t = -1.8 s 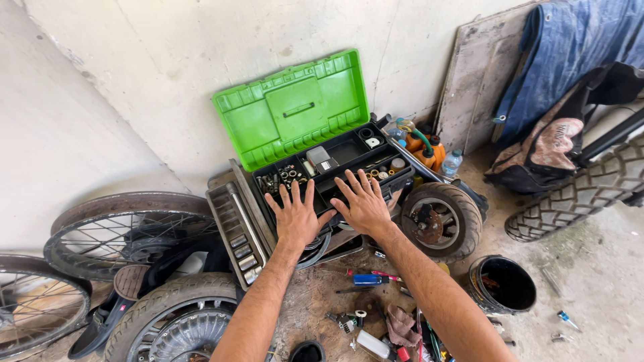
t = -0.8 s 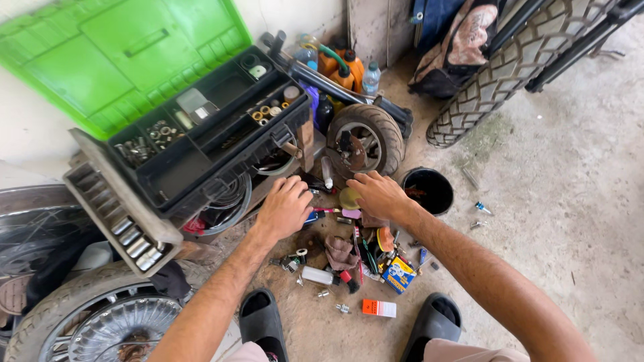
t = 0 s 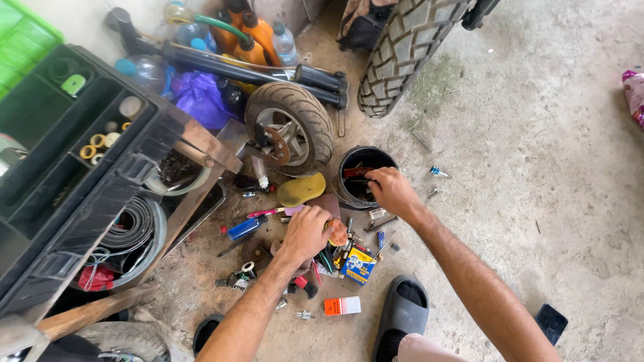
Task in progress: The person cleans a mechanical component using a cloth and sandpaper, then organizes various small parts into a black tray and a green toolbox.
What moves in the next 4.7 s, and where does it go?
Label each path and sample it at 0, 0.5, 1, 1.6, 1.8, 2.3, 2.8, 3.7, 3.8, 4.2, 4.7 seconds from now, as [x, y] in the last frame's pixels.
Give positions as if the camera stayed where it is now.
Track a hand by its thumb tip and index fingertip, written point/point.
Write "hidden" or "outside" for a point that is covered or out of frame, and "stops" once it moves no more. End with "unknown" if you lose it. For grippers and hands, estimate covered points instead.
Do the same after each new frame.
bunch of glue tubes and black hand tools: [356, 175] [356, 175] hidden hidden hidden hidden hidden hidden hidden hidden [346, 188]
left hand: [332, 228]/[330, 218] [360, 204]/[352, 188] [359, 202]/[349, 190] [361, 203]/[350, 191] [361, 202]/[350, 191] [360, 202]/[349, 191] [360, 202]/[350, 190] [358, 206]/[350, 194] stops
right hand: [370, 182]/[367, 175] [371, 187]/[367, 175] [361, 185]/[355, 178] [362, 188]/[355, 178] [363, 191]/[359, 184] [361, 193]/[358, 184] [356, 197]/[358, 182] [350, 190]/[359, 181] [352, 189]/[360, 180] [352, 188]/[361, 182] [350, 191]/[356, 183]

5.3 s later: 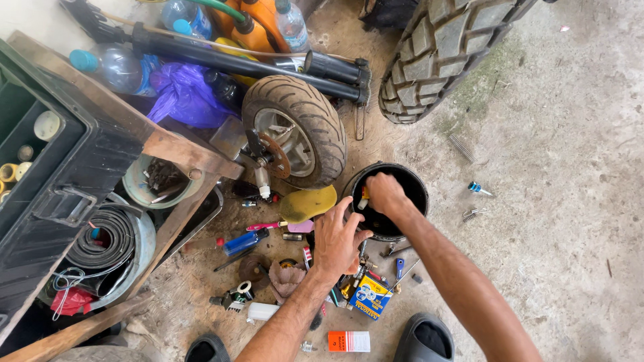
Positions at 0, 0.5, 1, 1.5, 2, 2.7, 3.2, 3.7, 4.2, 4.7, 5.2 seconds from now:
black plastic paint bucket: [387, 200] [384, 199] [386, 198] [386, 195] [381, 201] [378, 216] [275, 224] [223, 289] [195, 293] stops
black brush with red collar: [318, 317] [318, 317] [318, 317] [318, 317] [318, 317] [318, 317] [318, 317] [318, 317] [318, 317] [317, 305] [313, 301]
bunch of glue tubes and black hand tools: [364, 198] [396, 195] [458, 203] [441, 218] [422, 235] stops
dirty pink cloth: [285, 279] [285, 279] [285, 279] [285, 279] [285, 279] [285, 279] [285, 279] [285, 279] [279, 308] [275, 322] [270, 341]
left hand: [372, 233]/[360, 219] [373, 232]/[360, 215] [373, 232]/[363, 219] [368, 227]/[335, 203] [368, 234]/[352, 221] [349, 264]/[335, 237] [260, 283]/[240, 271] [196, 291]/[184, 277] [191, 290]/[169, 267] [190, 294]/[175, 275] [188, 296]/[169, 276]
right hand: [374, 200]/[374, 190] [391, 195]/[390, 173] [450, 200]/[454, 186] [420, 214]/[421, 197] [426, 178]/[417, 181] [419, 244]/[437, 228] [330, 266]/[340, 247] [298, 296]/[295, 273] [270, 295]/[266, 282] [298, 274]/[300, 263] [295, 284]/[300, 275]

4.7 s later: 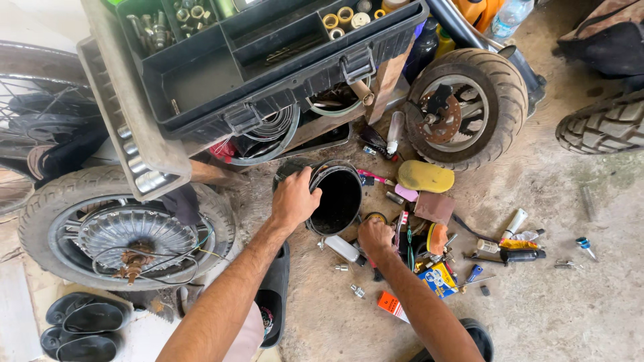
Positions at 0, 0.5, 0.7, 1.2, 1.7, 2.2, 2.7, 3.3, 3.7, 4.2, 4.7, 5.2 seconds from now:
black plastic paint bucket: [324, 195] [323, 196] [321, 195] [332, 199] [357, 241] [377, 290] [379, 282] [403, 256] [379, 238] [365, 216] [375, 226] [372, 244]
black brush with red collar: [374, 264] [376, 259] [374, 236] [400, 240] outside [369, 341] [353, 328] outside [352, 343] [410, 354] [383, 332] [344, 336]
dirty pink cloth: [376, 249] [388, 256] [396, 261] stops
left hand: [317, 190]/[308, 169] [316, 190]/[305, 167] [314, 189]/[303, 165] [312, 186]/[302, 164] [334, 217]/[318, 195] [349, 276]/[334, 247] [340, 278]/[321, 257] [345, 270]/[324, 251] [323, 250]/[306, 235] [321, 249]/[296, 233] [307, 237]/[285, 218] [323, 243]/[306, 209]
right hand: [365, 232]/[370, 225] [362, 238]/[368, 234] [367, 228]/[374, 225] [400, 230]/[394, 226] [406, 332]/[385, 306] [369, 296]/[367, 276] [356, 295]/[373, 268] [396, 288]/[412, 252] [343, 290]/[335, 258] [367, 259]/[355, 224] [366, 265]/[365, 231] [346, 268]/[339, 240]

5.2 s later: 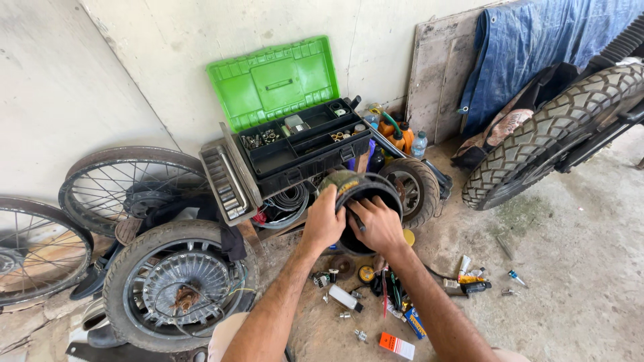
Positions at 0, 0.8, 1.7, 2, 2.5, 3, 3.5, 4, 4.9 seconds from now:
black plastic paint bucket: [362, 208] [352, 211] [356, 218] [366, 220] [345, 216] [313, 200] [268, 199] [258, 205] [253, 208]
black brush with red collar: [356, 219] [350, 224] [355, 226] [352, 234] [341, 248] [321, 227] [293, 239] [289, 246] [289, 245]
left hand: [342, 206]/[336, 189] [333, 216]/[323, 199] [334, 217]/[326, 208] [347, 224]/[341, 207] [321, 217]/[314, 201] [302, 217]/[293, 201] [260, 224]/[246, 209] [257, 227]/[244, 215] [261, 227]/[249, 217]
right hand: [352, 219]/[349, 204] [348, 218]/[352, 209] [351, 227]/[361, 226] [354, 230]/[351, 211] [333, 249]/[326, 234] [309, 227]/[305, 213] [282, 240]/[275, 222] [279, 239]/[269, 218] [281, 239]/[274, 218]

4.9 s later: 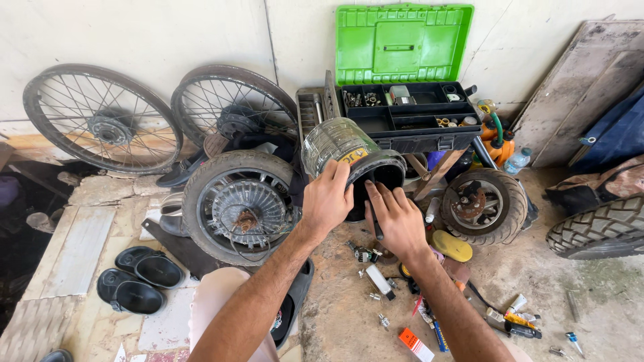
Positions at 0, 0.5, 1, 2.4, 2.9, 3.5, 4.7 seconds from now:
black plastic paint bucket: [352, 164] [352, 162] [363, 165] [386, 172] [401, 169] [407, 169] [418, 164]
black brush with red collar: [375, 213] [383, 214] [403, 234] [418, 251] [416, 250] [415, 251] [412, 258]
left hand: [352, 185]/[346, 171] [355, 186]/[352, 175] [376, 202]/[377, 199] [324, 166]/[353, 158] [330, 174]/[329, 162] [341, 177]/[360, 160] [359, 182]/[379, 186]
right hand: [369, 204]/[371, 182] [379, 209]/[380, 190] [426, 190]/[403, 203] [423, 204]/[422, 214] [439, 191]/[423, 203] [444, 192]/[426, 204] [439, 200]/[422, 216]

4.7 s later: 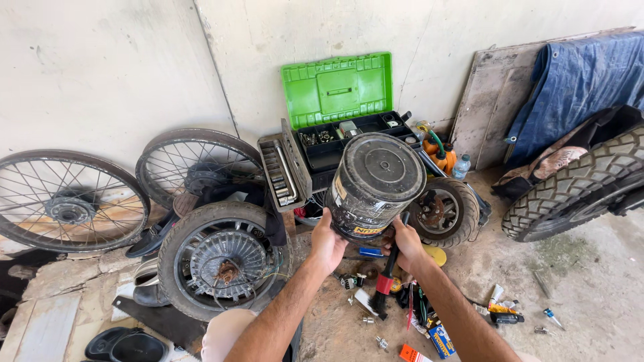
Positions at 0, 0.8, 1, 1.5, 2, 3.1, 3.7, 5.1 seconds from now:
black plastic paint bucket: [373, 185] [346, 197] [352, 196] [361, 211] [384, 228] [358, 236] [350, 282] [315, 262]
black brush with red collar: [388, 269] [436, 229] [445, 218] [426, 226] [400, 248] [389, 247] [419, 235] [389, 259]
left hand: [326, 210]/[345, 210] [361, 225]/[351, 216] [357, 234]/[365, 228] [365, 252]/[371, 248] [381, 274]/[388, 270] [364, 280]/[366, 277] [324, 248]/[318, 254] [324, 262]/[315, 257]
right hand: [398, 213]/[388, 229] [432, 214]/[438, 221] [447, 210]/[450, 225] [446, 230]/[440, 225] [393, 245]/[396, 232] [384, 247]/[387, 242] [413, 238]/[415, 226] [379, 250]/[386, 246]

